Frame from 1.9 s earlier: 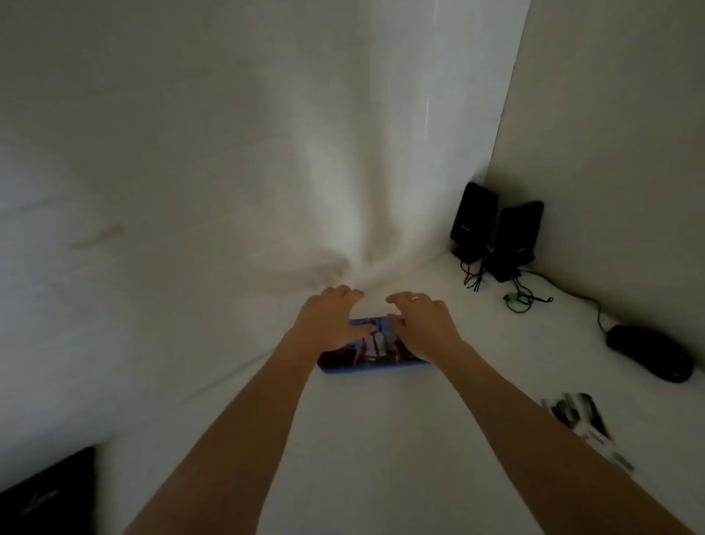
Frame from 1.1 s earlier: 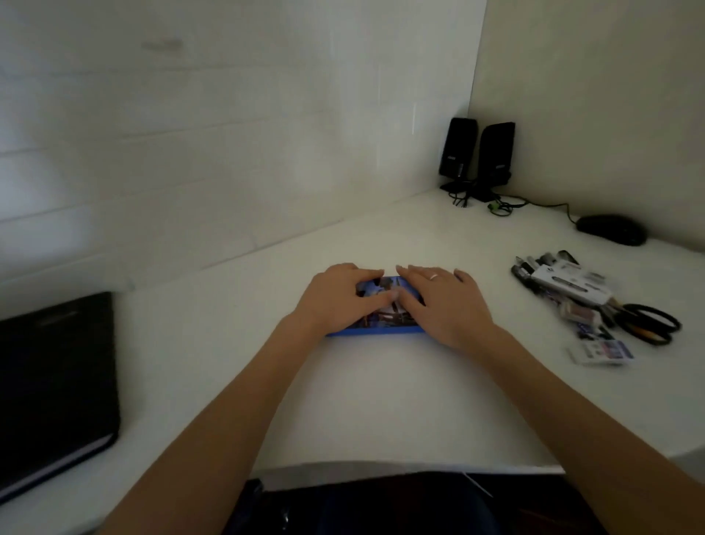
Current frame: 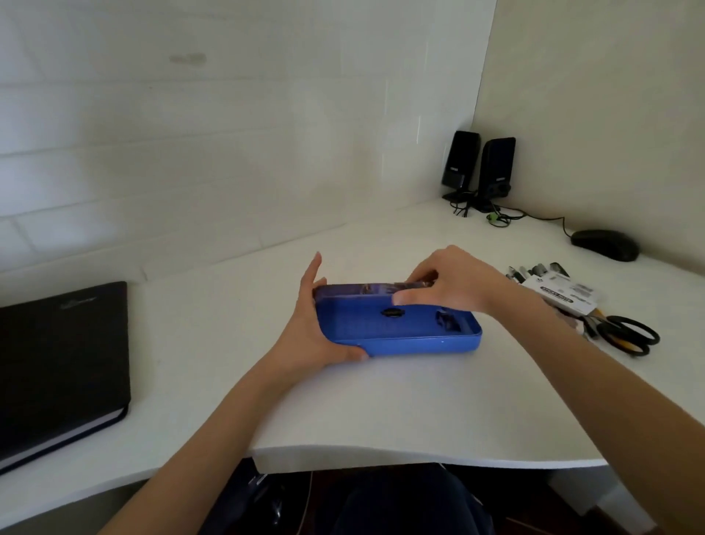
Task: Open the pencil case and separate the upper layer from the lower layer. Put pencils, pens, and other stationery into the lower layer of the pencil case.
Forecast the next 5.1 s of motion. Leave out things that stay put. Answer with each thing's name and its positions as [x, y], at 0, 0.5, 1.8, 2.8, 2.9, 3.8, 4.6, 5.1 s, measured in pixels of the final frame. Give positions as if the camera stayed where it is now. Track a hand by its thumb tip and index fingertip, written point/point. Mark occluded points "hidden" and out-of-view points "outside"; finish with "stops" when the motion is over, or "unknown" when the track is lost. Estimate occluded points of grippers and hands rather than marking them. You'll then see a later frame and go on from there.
blue hinged pencil case: [397, 322] [400, 294] [396, 283] [378, 255] stops
blue inner tray: [399, 322] [399, 322] [400, 283] [435, 323] stops
pink sticky note pad with small eraser: [562, 292] [562, 292] [562, 292] [562, 292] [562, 292] [532, 286] [520, 233] [471, 247]
left hand: [364, 357]/[324, 256] [386, 342]/[355, 247] [380, 329]/[350, 268] [384, 285]/[385, 268] [387, 293]/[391, 278] [384, 304]/[386, 297] [393, 311]/[393, 298] [396, 310]/[395, 298]
right hand: [388, 297]/[404, 296] [406, 246]/[397, 245] [423, 303]/[419, 292] [503, 307]/[495, 288] [534, 302]/[544, 269] [540, 297]/[539, 266] [521, 238]/[524, 236] [470, 244]/[496, 241]

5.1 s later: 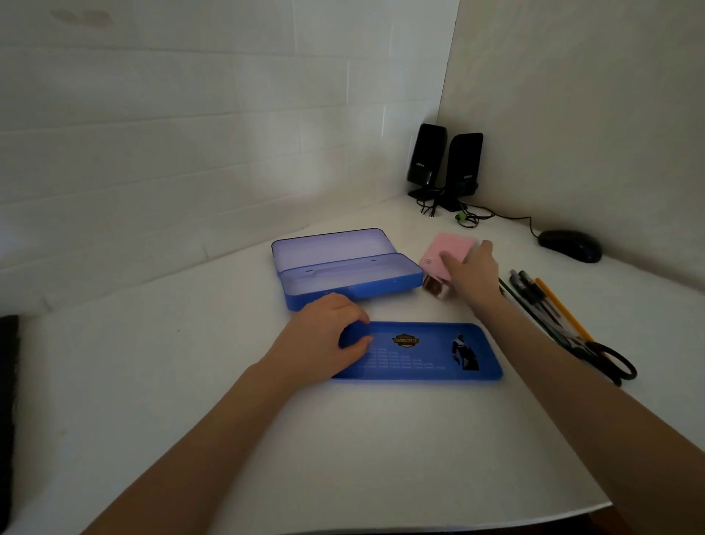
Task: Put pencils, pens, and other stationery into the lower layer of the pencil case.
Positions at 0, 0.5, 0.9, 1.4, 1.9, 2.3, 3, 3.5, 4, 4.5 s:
orange pencil: [563, 310] [563, 310] [563, 310] [561, 306] [547, 277] [409, 332] [401, 332] [407, 331] stops
black-handled scissors: [589, 350] [589, 350] [589, 350] [589, 350] [589, 350] [589, 350] [589, 350] [589, 350] [617, 325] [609, 334]
left hand: [371, 336]/[368, 320] [372, 338]/[371, 318] [375, 341]/[375, 322] [377, 343]/[378, 324] [364, 328]/[376, 322] [352, 315]/[365, 307] [352, 332]/[366, 321] stops
right hand: [445, 252]/[471, 247] [465, 246]/[487, 236] [552, 293]/[553, 296] [555, 294]/[559, 293] [550, 275]/[549, 278] [418, 334]/[403, 327] [424, 327]/[424, 325] [555, 319]/[540, 308] [583, 291]/[569, 281] [566, 300]/[561, 296]

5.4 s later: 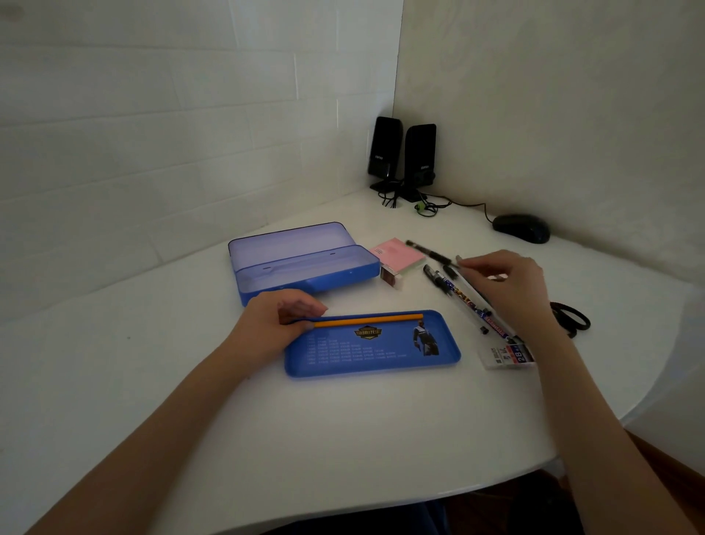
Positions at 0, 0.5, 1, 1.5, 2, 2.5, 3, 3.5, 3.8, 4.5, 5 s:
dark pencil: [485, 297] [485, 297] [485, 297] [482, 297] [372, 327] [362, 327] stops
green pencil: [470, 296] [470, 296] [470, 296] [470, 296] [470, 296] [470, 296] [453, 271] [447, 262] [382, 280] [339, 319] [342, 330]
clear gel pen with black grip: [452, 263] [441, 294] [427, 297] stops
left hand: [312, 324]/[324, 311] [311, 326]/[323, 312] [311, 326]/[324, 311] [311, 326]/[323, 311] [304, 327]/[316, 312] [315, 332]/[322, 316] [316, 331]/[327, 316] [315, 332]/[328, 316] [322, 321]/[325, 297] [311, 329]/[312, 319] [317, 338]/[329, 318]
right hand: [464, 267]/[459, 258] [447, 283]/[447, 284] [487, 282]/[487, 281] [490, 290]/[493, 293] [397, 322]/[388, 319] [369, 306]/[377, 301] [461, 279]/[460, 281] [454, 265]/[452, 263] [385, 288]/[378, 279] [367, 324]/[362, 317] [358, 336]/[367, 332]

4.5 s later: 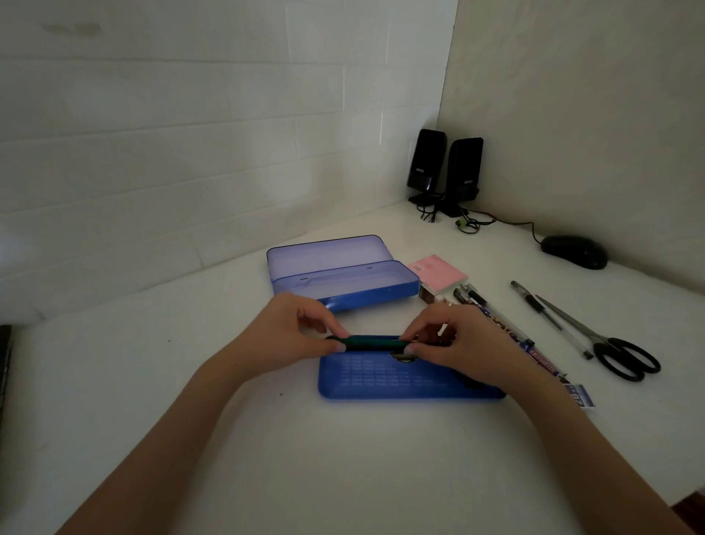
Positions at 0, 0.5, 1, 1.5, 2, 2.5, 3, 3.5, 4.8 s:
green pencil: [380, 343] [380, 353] [400, 352] stops
white pencil: [509, 332] [509, 332] [509, 332] [509, 332] [492, 319] [470, 284] [387, 351] [377, 359] [362, 354]
colorful patterned pencil: [513, 336] [513, 336] [513, 336] [513, 336] [513, 336] [513, 336] [513, 336] [513, 336] [484, 310]
left hand: [346, 347]/[349, 337] [351, 357]/[365, 337] [343, 352]/[362, 337] [340, 352]/[358, 338] [342, 352]/[360, 339] [342, 352]/[359, 337] [352, 334]/[358, 321] [350, 364]/[367, 336] [348, 356]/[368, 335]
right hand: [406, 347]/[400, 339] [394, 359]/[405, 355] [453, 300]/[462, 302] [493, 309]/[497, 304] [496, 314]/[500, 316] [471, 286]/[469, 279] [411, 349]/[396, 343] [389, 359]/[385, 357] [487, 306]/[485, 306]

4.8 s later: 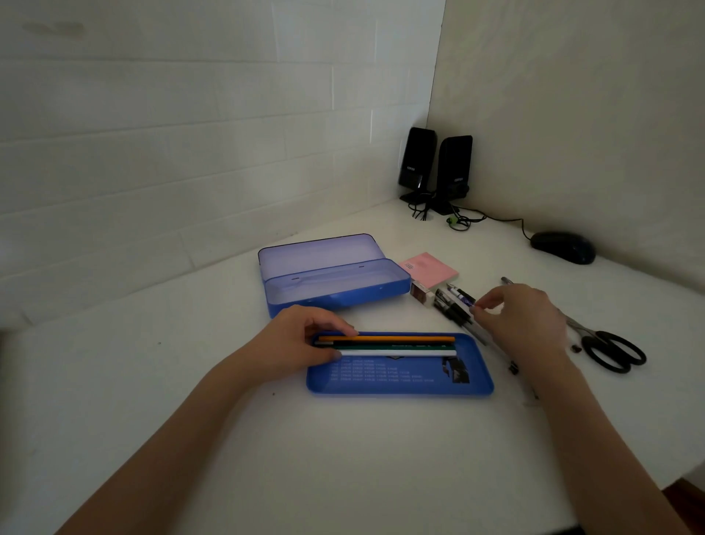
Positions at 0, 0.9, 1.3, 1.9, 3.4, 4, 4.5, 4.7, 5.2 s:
colorful patterned pencil: [474, 306] [378, 351] [374, 362] [365, 360] [396, 358] stops
clear mechanical pencil with black grip: [473, 305] [473, 305] [473, 305] [473, 305] [481, 311] [399, 340] [372, 368] [368, 365] [375, 365]
clear gel pen with black grip: [539, 313] [539, 313] [539, 313] [539, 313] [539, 313] [539, 313] [539, 313] [539, 313] [521, 292]
left hand: [341, 355]/[360, 334] [337, 355]/[336, 351] [338, 356]/[347, 343] [346, 366]/[351, 346] [343, 360]/[351, 328] [337, 361]/[347, 311] [339, 357]/[349, 317] [343, 364]/[355, 321] [344, 355]/[358, 328]
right hand: [477, 302]/[476, 302] [394, 354]/[372, 346] [376, 363]/[362, 361] [364, 359]/[361, 359] [484, 308]/[485, 303] [405, 347]/[401, 342] [376, 373]/[382, 365] [369, 366]/[376, 360] [515, 285]/[514, 285]

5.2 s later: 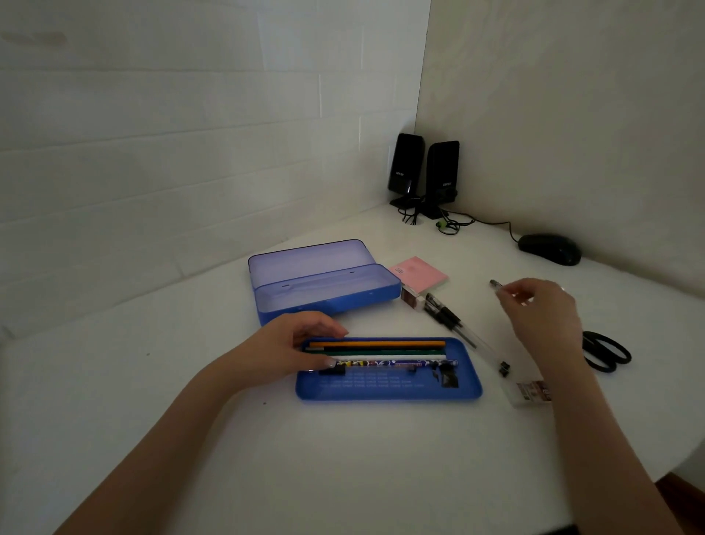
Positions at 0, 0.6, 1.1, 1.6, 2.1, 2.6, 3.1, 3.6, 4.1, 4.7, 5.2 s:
clear gel pen with black grip: [509, 295] [491, 309] [394, 364] [368, 380] [372, 377] [372, 377] [372, 377] [372, 377] [372, 377] [372, 377] hidden
clear gel pen with black grip: [467, 331] [467, 331] [467, 331] [467, 331] [467, 331] [453, 320] [400, 328] [356, 379] [359, 404] stops
clear gel pen with black grip: [464, 338] [464, 338] [464, 338] [464, 338] [464, 338] [464, 338] [464, 338] [464, 338] [464, 338] [443, 321] [350, 379]
left hand: [335, 362]/[349, 334] [337, 361]/[350, 335] [335, 361]/[348, 334] [340, 369]/[351, 336] [337, 382]/[356, 340] [340, 380]/[355, 341] [326, 366]/[355, 341] [310, 351]/[349, 338] [313, 354]/[350, 342] [312, 364]/[350, 346] [315, 343]/[345, 336]
right hand: [503, 288]/[502, 288] [496, 309]/[492, 303] [395, 366]/[386, 363] [368, 383]/[378, 380] [443, 293]/[441, 289] [455, 314]/[455, 313] [394, 331]/[389, 323] [351, 386]/[353, 380] [443, 296]/[445, 294] [440, 313]/[441, 313] [343, 388]/[340, 375]

